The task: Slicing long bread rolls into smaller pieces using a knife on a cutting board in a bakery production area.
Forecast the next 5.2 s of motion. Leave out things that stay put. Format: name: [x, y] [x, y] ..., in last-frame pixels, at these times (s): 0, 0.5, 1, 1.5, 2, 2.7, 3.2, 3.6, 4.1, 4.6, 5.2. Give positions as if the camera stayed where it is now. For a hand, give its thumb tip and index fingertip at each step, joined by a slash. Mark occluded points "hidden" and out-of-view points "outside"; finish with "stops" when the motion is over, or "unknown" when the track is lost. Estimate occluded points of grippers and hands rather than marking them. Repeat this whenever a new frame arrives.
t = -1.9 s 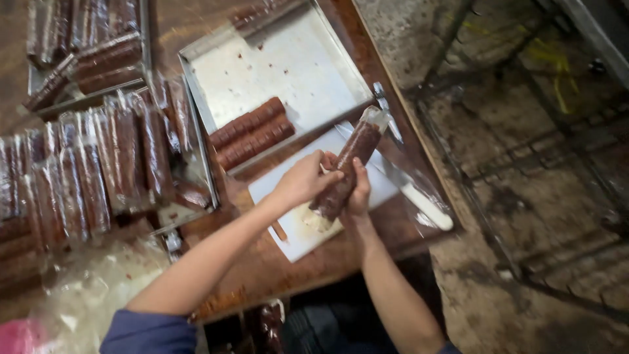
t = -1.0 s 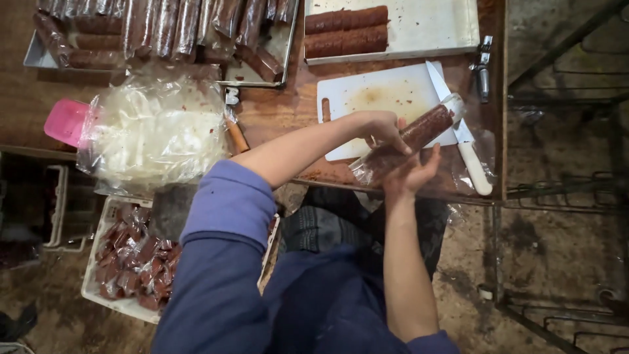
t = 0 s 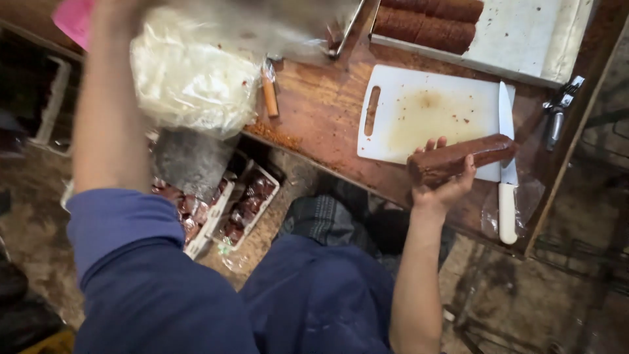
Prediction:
long brown bread roll: [462, 157] [457, 145] [444, 144] [436, 112] [426, 133] [429, 131] [435, 123] [432, 124] [435, 123] [445, 116] [443, 120]
white-handled knife: [507, 165] [507, 165] [507, 165] [508, 155] [511, 165] [562, 173] [522, 202] [476, 203] [469, 186] [460, 162] [478, 185]
clear plastic wrapper: [251, 25] [184, 62] hidden hidden hidden hidden hidden hidden hidden hidden hidden
left hand: [155, 2]/[111, 3] [215, 59]/[198, 31] [400, 142]/[408, 117] [429, 145]/[442, 97] [435, 152]/[449, 121] [453, 152]/[458, 114] [462, 144]/[476, 121] [458, 143]/[471, 123] [458, 138]/[472, 120] [461, 126]/[471, 111] [441, 141]/[456, 104]
right hand: [470, 155]/[458, 143] [460, 153]/[451, 132] [443, 156]/[438, 130] [495, 213]/[520, 193] [498, 214]/[506, 198] [492, 213]/[496, 211] [490, 256]/[492, 255] [467, 258]/[490, 235] [454, 239]/[469, 207] [449, 224]/[463, 183] [463, 252]/[476, 218]

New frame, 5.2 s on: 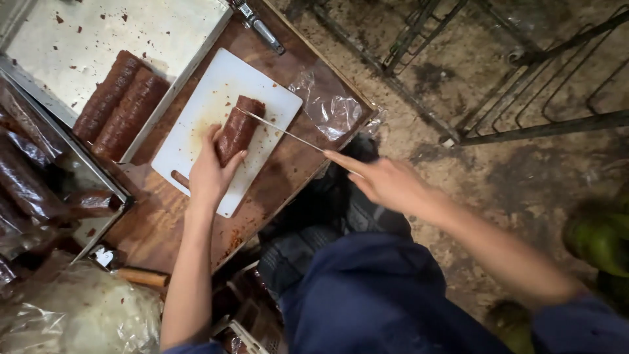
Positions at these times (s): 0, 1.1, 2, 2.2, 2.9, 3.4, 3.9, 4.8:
white-handled knife: [300, 140] [307, 152] [358, 156] [358, 157] [303, 154] [298, 154] [278, 153] [271, 160]
left hand: [249, 151]/[220, 126] [248, 144]/[232, 128] [248, 140]/[231, 127] [253, 143]/[233, 126] [250, 142]/[234, 128] [246, 141]/[234, 129] [235, 137]/[225, 127] [234, 155]/[224, 139]
right hand: [354, 181]/[328, 156] [357, 193]/[337, 162] [393, 210]/[386, 173] [395, 210]/[389, 174] [346, 197]/[331, 171] [339, 190]/[317, 165] [321, 186]/[300, 164] [318, 195]/[290, 163]

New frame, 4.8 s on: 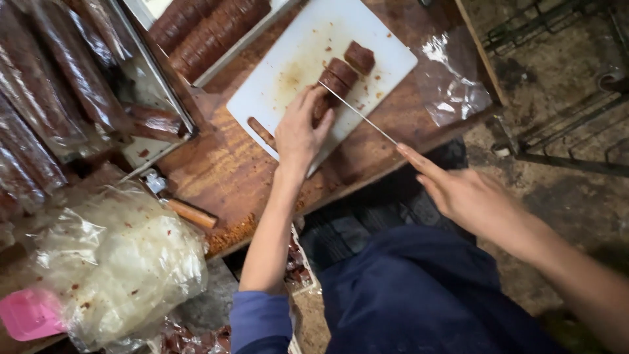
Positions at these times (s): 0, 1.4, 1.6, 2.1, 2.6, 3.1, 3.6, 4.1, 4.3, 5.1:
long brown bread roll: [327, 93] [323, 97] [325, 91] [325, 105] [324, 100] [327, 99] [329, 106] [325, 100] [327, 96] [323, 99]
white-handled knife: [378, 130] [339, 112] [351, 122] [380, 149] [318, 112] [361, 150] [379, 158] [356, 149] [326, 125] [361, 161]
left hand: [331, 111]/[326, 90] [325, 117]/[319, 100] [321, 111]/[314, 98] [323, 130]/[313, 109] [321, 124]/[311, 107] [335, 120]/[319, 82] [317, 144]/[302, 113] [319, 137]/[305, 112] [316, 132]/[304, 113] [311, 145]/[297, 124]
right hand: [420, 183]/[402, 140] [376, 159]/[359, 123] [391, 172]/[373, 136] [426, 205]/[410, 169] [361, 158]/[341, 123] [404, 201]/[384, 164] [422, 216]/[406, 179] [406, 209]/[388, 174] [371, 181]/[352, 144] [411, 221]/[391, 189]

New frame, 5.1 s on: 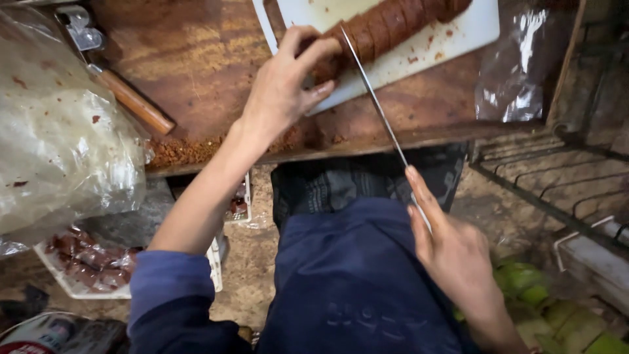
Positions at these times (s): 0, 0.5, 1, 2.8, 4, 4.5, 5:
long brown bread roll: [383, 28] [377, 21] [387, 25] [364, 38] outside outside outside
white-handled knife: [388, 128] [354, 73] [387, 130] [476, 20] [489, 1] stops
left hand: [335, 82]/[337, 46] [340, 78]/[333, 43] [327, 92]/[325, 53] outside unknown
right hand: [414, 213]/[412, 173] [370, 147]/[371, 103] [411, 220]/[411, 181] [472, 115]/[498, 74] outside [503, 42]/outside [463, 70]/[458, 39]

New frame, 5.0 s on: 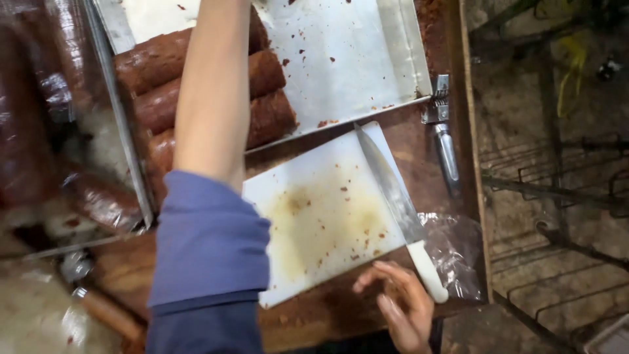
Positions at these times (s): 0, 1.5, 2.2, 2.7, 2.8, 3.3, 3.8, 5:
long brown bread roll: hidden [416, 288] [408, 280] [343, 283] [329, 241] [323, 228] [316, 239] [321, 235]
white-handled knife: [403, 214] [403, 214] [403, 214] [403, 214] [403, 214] [444, 257] [406, 284] [376, 264]
right hand: [391, 303]/[384, 270] [426, 288]/[410, 263] [414, 290]/[402, 250] [412, 310]/[454, 267] [434, 297]/[463, 256] [459, 309]/[463, 269] outside/[441, 329] [408, 342]/[404, 290]

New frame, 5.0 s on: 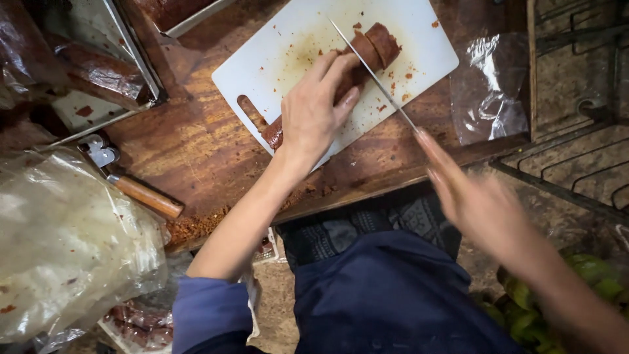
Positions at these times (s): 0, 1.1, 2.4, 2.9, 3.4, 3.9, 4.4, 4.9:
long brown bread roll: [332, 88] [334, 86] [331, 88] [327, 89] [331, 87] [328, 90] [330, 91] [324, 100]
white-handled knife: [395, 105] [362, 88] [382, 148] [386, 158] [334, 106] [374, 163] [317, 108] [396, 198]
left hand: [359, 90]/[357, 59] [346, 97]/[341, 73] [336, 99]/[322, 77] [329, 115]/[319, 93] [330, 111]/[319, 94] [315, 132]/[306, 105] [317, 123]/[303, 104] [311, 149]/[295, 117]
right hand: [432, 183]/[427, 132] [400, 163]/[391, 116] [411, 203]/[403, 161] [431, 233]/[419, 192] [375, 173]/[366, 134] [423, 244]/[415, 209] [355, 174]/[344, 136] [440, 274]/[429, 228]

